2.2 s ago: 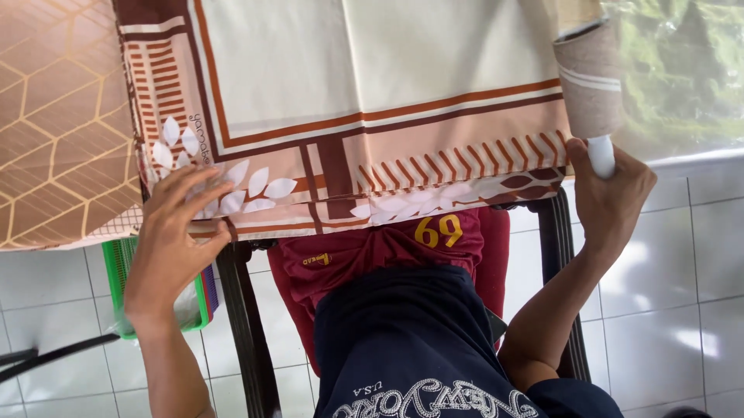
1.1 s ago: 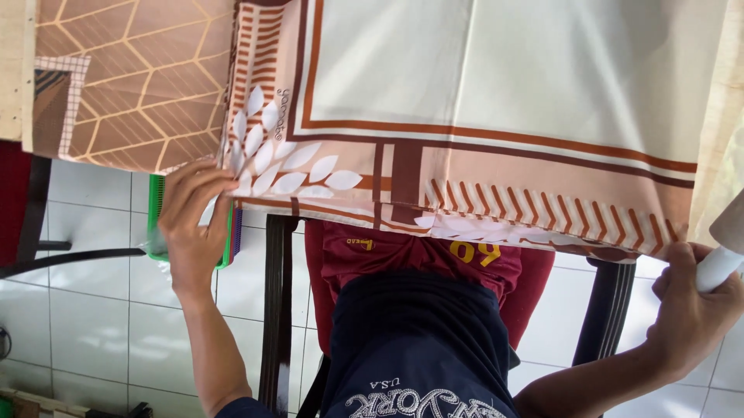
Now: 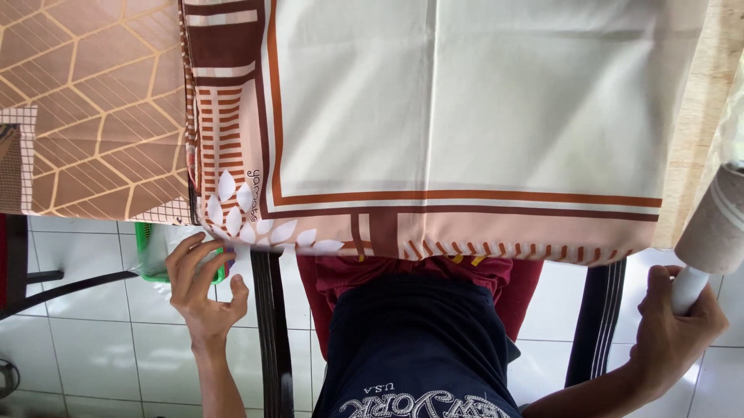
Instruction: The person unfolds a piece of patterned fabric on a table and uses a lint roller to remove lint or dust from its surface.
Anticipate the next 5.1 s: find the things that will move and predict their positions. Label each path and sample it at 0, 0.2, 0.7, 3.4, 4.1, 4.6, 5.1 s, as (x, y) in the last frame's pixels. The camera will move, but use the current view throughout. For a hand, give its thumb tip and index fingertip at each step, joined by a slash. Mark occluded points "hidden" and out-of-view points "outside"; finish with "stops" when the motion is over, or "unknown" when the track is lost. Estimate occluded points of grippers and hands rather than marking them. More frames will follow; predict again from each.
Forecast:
cream scarf with pink and brown patterned border: (430, 87) (430, 87) (451, 42) outside (443, 21) (442, 6) outside
lint roller with white handle: (709, 235) (707, 229) (500, 204) hidden (482, 193) (668, 199) (682, 199)
left hand: (232, 267)/(233, 256) (271, 260)/(255, 250) (446, 169)/(452, 107) (488, 101)/(514, 17) (463, 122)/(490, 65) (464, 136)/(485, 67) (466, 129)/(489, 62)
right hand: (659, 273)/(651, 282) (650, 269)/(636, 266) (509, 277)/(495, 259) outside (491, 266)/(474, 245) (628, 271)/(605, 254) (634, 265)/(618, 250)

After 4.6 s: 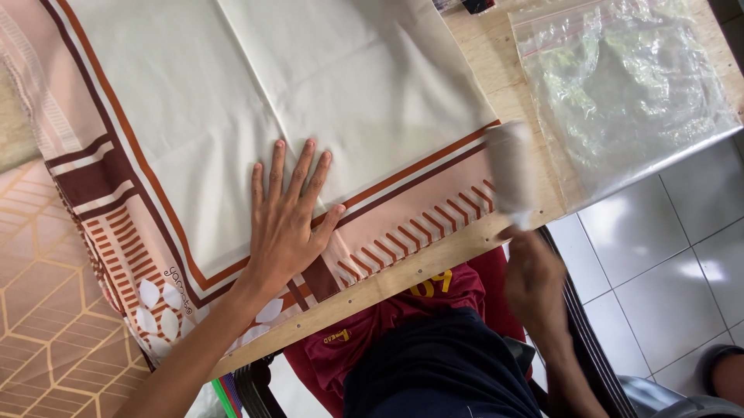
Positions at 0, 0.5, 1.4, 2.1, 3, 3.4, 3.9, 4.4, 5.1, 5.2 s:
cream scarf with pink and brown patterned border: (279, 128) (276, 125) (268, 117) (275, 125) (279, 123) (287, 134) (289, 134) (272, 113) (265, 106) (266, 106)
lint roller with white handle: (511, 180) (526, 174) (472, 165) (533, 106) (551, 122) (399, 241) (446, 214) (371, 173) (455, 117) (357, 143)
left hand: (343, 206)/(329, 154) (339, 202)/(327, 152) (312, 193)/(308, 149) (302, 306)/(307, 271) (282, 327)/(280, 292) (178, 323)/(113, 309) (154, 336)/(135, 314) (288, 156)/(285, 109) (308, 132)/(296, 81) (302, 127)/(297, 79)
right hand: (519, 246)/(497, 240) (526, 236)/(510, 230) (478, 228)/(469, 222) (495, 179)/(513, 161) (533, 189)/(529, 185) (425, 305)/(412, 312) (457, 283)/(445, 283) (403, 237)/(405, 214) (461, 167)/(471, 154) (396, 191)/(396, 178)

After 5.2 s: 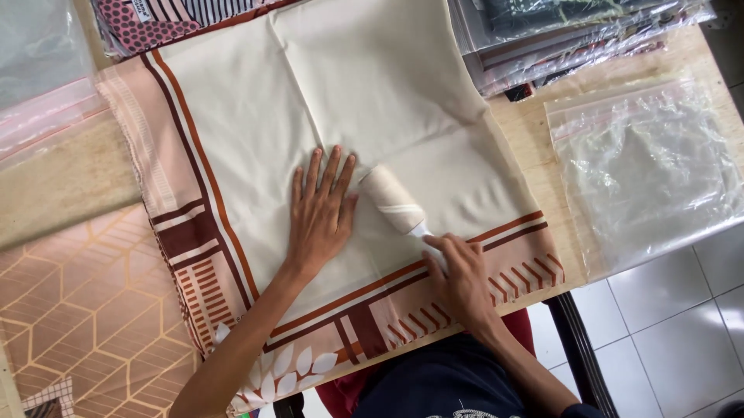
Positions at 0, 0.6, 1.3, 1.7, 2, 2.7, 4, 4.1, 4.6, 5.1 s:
lint roller with white handle: (400, 207) (450, 191) (424, 212) (502, 178) (389, 242) (417, 222) (483, 183) (505, 178) (468, 174) (439, 200)
left hand: (356, 197)/(355, 158) (351, 194)/(355, 156) (349, 193)/(352, 157) (347, 193)/(351, 158) (347, 194)/(350, 157) (347, 196)/(349, 162) (345, 196)/(349, 162) (346, 196)/(349, 161) (345, 194)/(350, 160) (338, 192)/(347, 161)
right hand: (433, 252)/(434, 240) (456, 245)/(462, 231) (435, 263)/(436, 247) (502, 224)/(508, 209) (421, 284)/(415, 271) (438, 266)/(436, 252) (487, 233)/(494, 218) (503, 229)/(513, 212) (477, 227)/(482, 209) (451, 245)/(456, 230)

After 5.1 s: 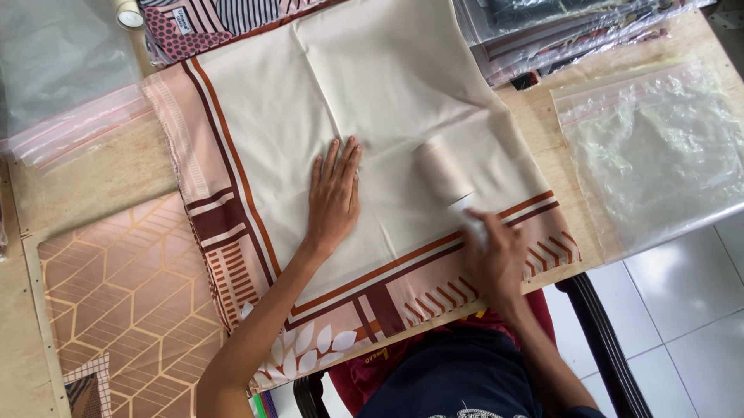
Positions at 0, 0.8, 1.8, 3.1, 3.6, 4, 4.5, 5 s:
lint roller with white handle: (450, 183) (534, 170) (450, 258) (464, 272) (471, 273) (602, 248) (475, 260) (459, 276)
left hand: (353, 176)/(362, 147) (356, 175)/(361, 147) (391, 202)/(394, 169) stops
right hand: (463, 227)/(467, 211) (532, 219)/(542, 202) (467, 311)/(473, 291) (477, 321)/(482, 304) (479, 327)/(486, 312) (588, 302)/(603, 288) (487, 312)/(491, 293) (473, 329)/(478, 308)

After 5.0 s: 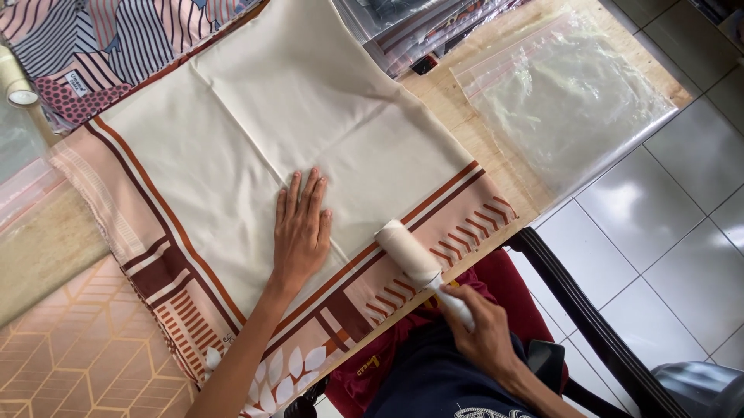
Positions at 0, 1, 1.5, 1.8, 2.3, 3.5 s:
cream scarf with pink and brown patterned border: (285, 188) (289, 191) (284, 190) (284, 190) (290, 199) (276, 214)
lint roller with white handle: (416, 262) (514, 196) (317, 192) (295, 209) (371, 342) (245, 327)
left hand: (326, 210)/(325, 177) (326, 212)/(324, 180) (218, 186)/(235, 168) (272, 169)/(261, 138) (278, 171)/(261, 140) (192, 235)/(180, 207)
right hand: (441, 309)/(441, 288) (519, 248)/(534, 228) (369, 208)/(358, 188) (337, 196)/(318, 190) (416, 307)/(383, 311) (292, 298)/(266, 301)

